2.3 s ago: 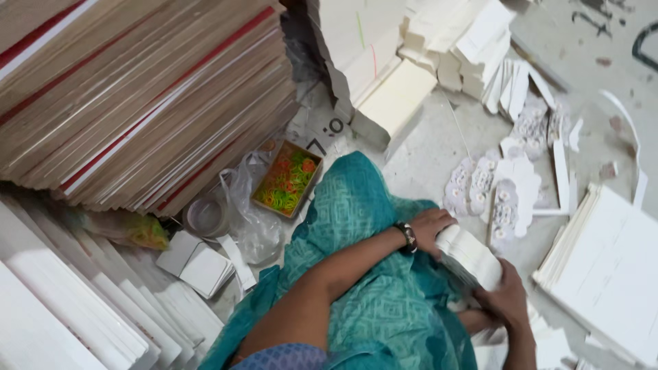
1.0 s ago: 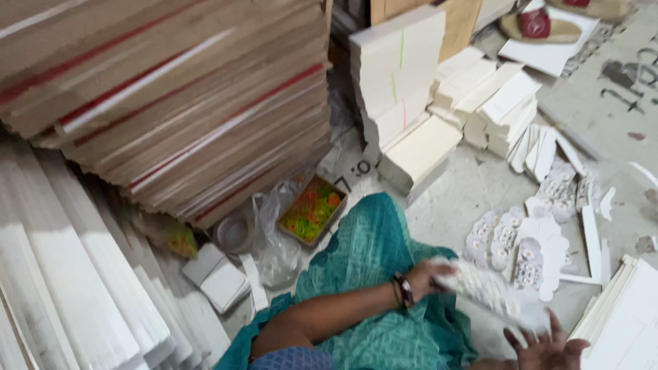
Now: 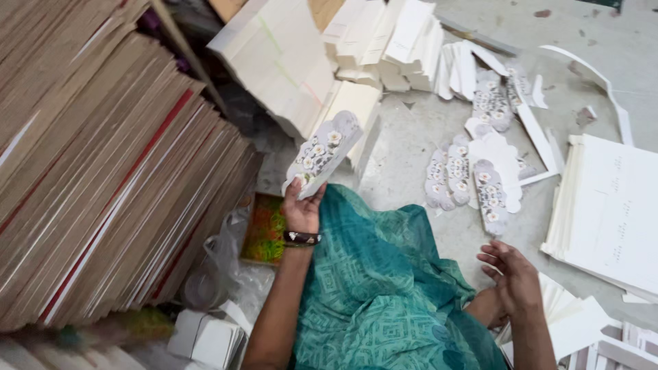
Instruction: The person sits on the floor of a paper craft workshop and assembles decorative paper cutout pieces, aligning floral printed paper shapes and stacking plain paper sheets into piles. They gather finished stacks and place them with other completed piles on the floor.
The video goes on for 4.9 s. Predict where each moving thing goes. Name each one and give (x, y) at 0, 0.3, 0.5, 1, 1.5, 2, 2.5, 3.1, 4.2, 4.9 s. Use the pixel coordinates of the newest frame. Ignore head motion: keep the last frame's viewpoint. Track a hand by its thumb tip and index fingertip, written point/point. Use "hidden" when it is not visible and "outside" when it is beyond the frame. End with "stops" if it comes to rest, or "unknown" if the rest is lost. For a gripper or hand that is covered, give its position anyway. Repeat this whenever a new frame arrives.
stack of floral paper cutouts: (323, 154) (367, 154) (400, 179) (396, 139) (389, 141) stops
stack of floral paper cutouts: (439, 180) (439, 180) (439, 180) (439, 180) (439, 180) (439, 180) (446, 184) (443, 189) (438, 149) (448, 140)
long bent white paper offcut: (536, 139) (536, 139) (536, 139) (536, 139) (537, 137) (560, 128) (551, 144) (538, 168) stops
left hand: (294, 182)/(300, 171) (335, 178)/(342, 169) (362, 188)/(371, 181) (375, 144)/(371, 153) (435, 151)/(434, 139) (446, 159)/(444, 153) (449, 178)/(433, 168) (443, 184)/(430, 172) (441, 161)/(431, 158) (451, 148)/(445, 146)
right hand: (505, 250)/(492, 244) (493, 250)/(480, 245) (461, 248)/(452, 243) (452, 249)/(444, 245) (531, 189)/(524, 196) (565, 158)/(568, 168) (490, 306)/(491, 312) (485, 234)/(509, 238) (436, 207)/(480, 191) (440, 205)/(462, 184)

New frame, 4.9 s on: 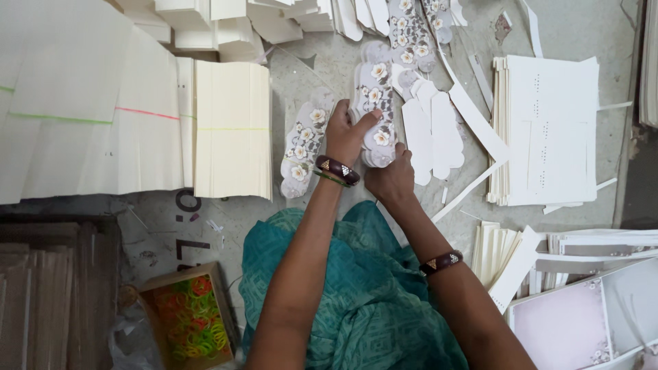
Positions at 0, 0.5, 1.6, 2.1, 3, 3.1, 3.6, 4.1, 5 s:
stack of floral paper cutouts: (375, 106) (365, 104) (371, 128) (372, 131) (373, 125) (372, 124) (372, 124) (368, 109) (368, 121)
bunch of white-backed paper cutouts: (432, 129) (432, 129) (426, 130) (423, 121) (434, 110) (431, 111) (430, 105) hidden hidden
left hand: (378, 112)/(366, 105) (372, 127)/(347, 109) (370, 121)/(344, 119) (374, 124)/(352, 126) (372, 120)/(359, 117) (370, 121)/(357, 119) (371, 123)/(355, 124) (348, 108)/(355, 126) (366, 119)/(356, 119)
right hand: (373, 170)/(389, 137) (406, 157)/(417, 128) (408, 157)/(466, 126) (415, 153)/(441, 132) (421, 132)/(443, 116) (421, 128)/(455, 101) (432, 123)/(446, 114) (360, 142)/(362, 124) (409, 129)/(413, 115)

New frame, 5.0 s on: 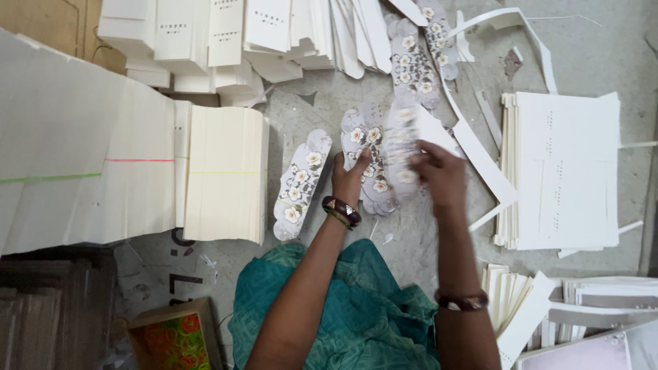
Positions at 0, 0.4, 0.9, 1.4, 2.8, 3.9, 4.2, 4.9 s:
stack of floral paper cutouts: (367, 157) (369, 161) (369, 159) (372, 159) (374, 154) (374, 164) (375, 163) (413, 169)
left hand: (368, 151)/(360, 149) (374, 156)/(360, 152) (373, 154)/(360, 151) (379, 151)/(343, 143) (379, 151)/(359, 132) (382, 156)/(370, 140) (377, 156)/(373, 144) (397, 149)/(394, 146)
right hand: (412, 162)/(417, 148) (423, 148)/(444, 127) (418, 153)/(443, 122) (412, 155)/(417, 140) (433, 166)/(453, 154) (392, 77)/(433, 41) (391, 82)/(435, 57) (417, 171)/(430, 176)

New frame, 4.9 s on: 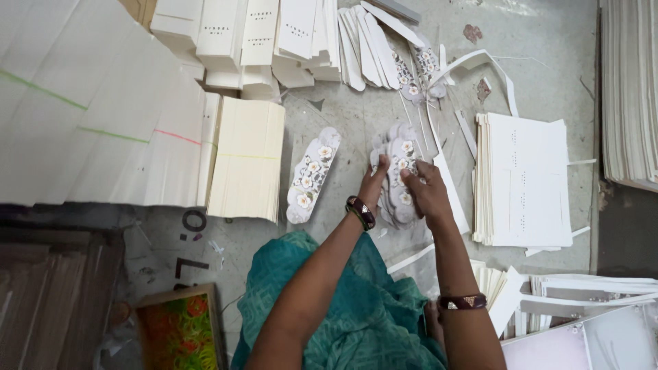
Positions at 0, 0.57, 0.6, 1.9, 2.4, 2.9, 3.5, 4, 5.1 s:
stack of floral paper cutouts: (399, 175) (406, 186) (404, 189) (396, 207) (392, 205) (390, 200) (410, 194) (371, 174) (374, 168)
small bunch of floral paper cutouts: (429, 70) (429, 70) (429, 70) (429, 70) (429, 70) (429, 70) (429, 70) (429, 70) (505, 36)
left hand: (386, 156)/(381, 155) (395, 181)/(392, 162) (387, 178)/(389, 159) (372, 187)/(371, 162) (373, 181)/(377, 172) (376, 179)/(383, 172) (389, 172)/(387, 160) (375, 182)/(368, 166) (380, 175)/(369, 159)
right hand: (403, 175)/(413, 181) (401, 220)/(426, 179) (400, 223)/(431, 177) (435, 216)/(434, 191) (409, 208)/(425, 189) (374, 223)/(399, 175) (397, 197)/(418, 177) (414, 89)/(420, 85) (512, 49)/(525, 36)

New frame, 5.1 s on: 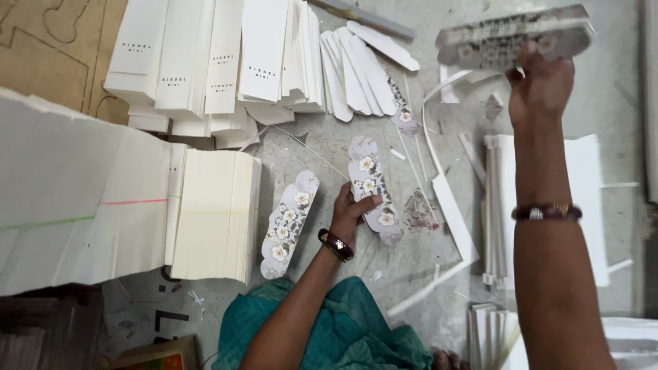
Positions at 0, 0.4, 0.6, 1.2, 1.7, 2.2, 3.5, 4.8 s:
stack of floral paper cutouts: (372, 190) (387, 179) (388, 178) (391, 184) (399, 180) (384, 208) (380, 212) (397, 206)
small bunch of floral paper cutouts: (514, 39) (454, 156) (427, 170) (404, 173) hidden hidden hidden hidden
left hand: (377, 200)/(368, 180) (395, 187)/(377, 178) (390, 183)/(377, 176) (393, 182)/(381, 172) (398, 195)/(380, 167) (375, 230)/(380, 175) (365, 248)/(350, 180) (387, 236)/(392, 174)
right hand: (525, 53)/(541, 36) (467, 168)/(510, 152) (445, 189)/(470, 178) (424, 199)/(436, 186) (406, 216)/(418, 200) (454, 224)/(452, 215) (417, 203)/(410, 180) (405, 231)/(408, 184)

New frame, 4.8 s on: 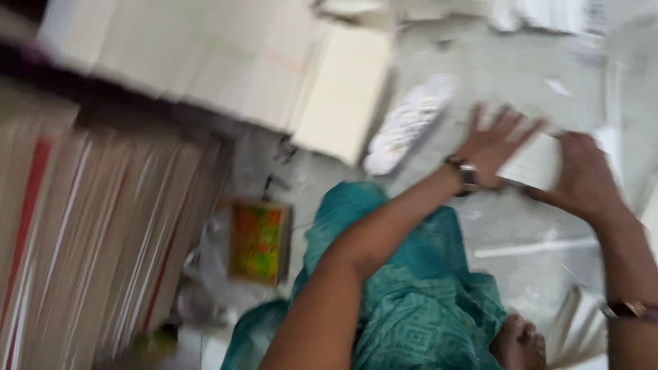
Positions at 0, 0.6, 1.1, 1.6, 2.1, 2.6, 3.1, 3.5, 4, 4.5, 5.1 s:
stack of floral paper cutouts: (529, 159) hidden hidden hidden (617, 156) (563, 141) (543, 179) (545, 172) (550, 190) (539, 182) (539, 222)
green rubber band: hidden hidden hidden hidden (368, 189) (597, 185) (587, 193) (594, 207) hidden hidden hidden

